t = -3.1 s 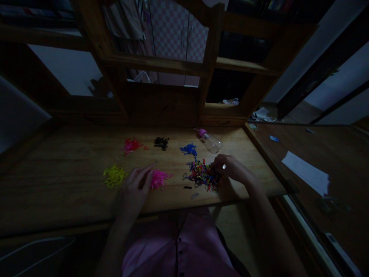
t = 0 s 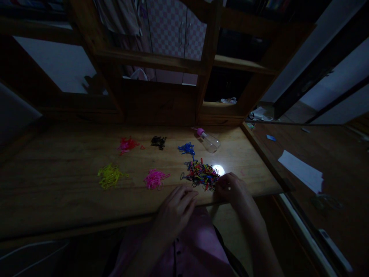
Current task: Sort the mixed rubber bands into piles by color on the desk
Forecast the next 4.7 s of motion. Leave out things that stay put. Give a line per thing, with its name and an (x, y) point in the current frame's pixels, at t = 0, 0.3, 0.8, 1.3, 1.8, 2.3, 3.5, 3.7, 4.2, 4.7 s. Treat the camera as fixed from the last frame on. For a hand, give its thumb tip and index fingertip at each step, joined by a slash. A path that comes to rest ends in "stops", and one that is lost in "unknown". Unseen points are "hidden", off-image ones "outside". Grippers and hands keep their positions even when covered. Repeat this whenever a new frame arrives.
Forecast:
red rubber band: hidden hidden (221, 185) (222, 184) (202, 190) (118, 148) (124, 147) hidden hidden hidden
left hand: (193, 201)/(200, 194) (192, 194)/(199, 189) (190, 189)/(197, 184) (194, 189)/(198, 183) (198, 192)/(203, 192) (118, 152)/(119, 149) (127, 148)/(126, 146) (126, 148)/(125, 148) (120, 147)/(121, 147) (146, 172)/(147, 173)
right hand: (221, 186)/(220, 184) (222, 185)/(220, 184) (229, 186)/(230, 187) (226, 188)/(225, 187) (208, 191)/(207, 191) (215, 183)/(210, 179) (188, 190)/(183, 186) (189, 190)/(184, 186) (182, 187)/(177, 183) (160, 180)/(156, 176)

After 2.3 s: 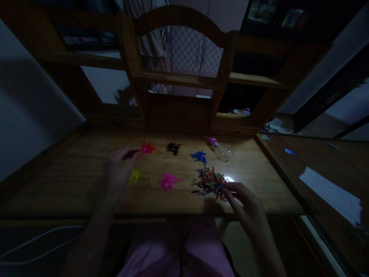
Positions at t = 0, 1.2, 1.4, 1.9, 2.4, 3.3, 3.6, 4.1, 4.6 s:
left hand: (141, 155)/(142, 152) (147, 152)/(146, 150) (145, 152)/(144, 151) (142, 150)/(142, 151) (162, 175)/(163, 176) (146, 154)/(146, 151) stops
right hand: (226, 192)/(222, 188) (200, 196)/(195, 191) (201, 196)/(196, 192) (194, 192)/(190, 188) (174, 183)/(170, 179) (184, 184)/(181, 182) stops

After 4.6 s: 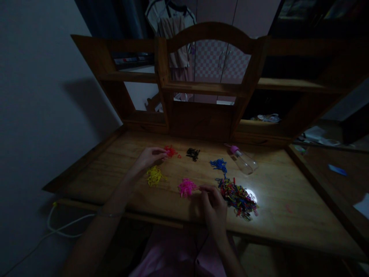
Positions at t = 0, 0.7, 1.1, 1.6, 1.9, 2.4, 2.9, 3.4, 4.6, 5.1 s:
small bunch of pink rubber bands: hidden hidden hidden (162, 152) (162, 150) (165, 150) (165, 149) (167, 147) (186, 184) hidden
left hand: (169, 155)/(168, 153) (171, 166)/(170, 164) (166, 157)/(164, 158) (166, 154)/(164, 153) (165, 151)/(164, 151) (166, 151)/(167, 151) (166, 150)/(168, 151) (168, 148)/(169, 149) (182, 186)/(186, 182) (185, 186)/(186, 184)
right hand: (205, 192)/(201, 191) (205, 192)/(201, 190) (206, 192)/(201, 191) (205, 192)/(201, 191) (205, 193)/(201, 191) (205, 193)/(201, 191) (205, 193)/(200, 191) (205, 193)/(201, 191) (189, 201)/(183, 192) (193, 198)/(188, 193)

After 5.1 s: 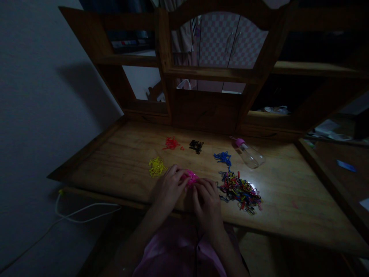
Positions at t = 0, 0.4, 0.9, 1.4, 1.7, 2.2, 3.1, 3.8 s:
red rubber band: hidden hidden hidden hidden (183, 173) (185, 171) (163, 146) (168, 144)
left hand: (188, 178)/(189, 176) (189, 177)/(189, 176) (181, 174)/(183, 171) (184, 177)/(187, 178) (183, 173)/(185, 173) (183, 172)/(186, 172) (162, 148)/(166, 145) (169, 146)/(168, 145)

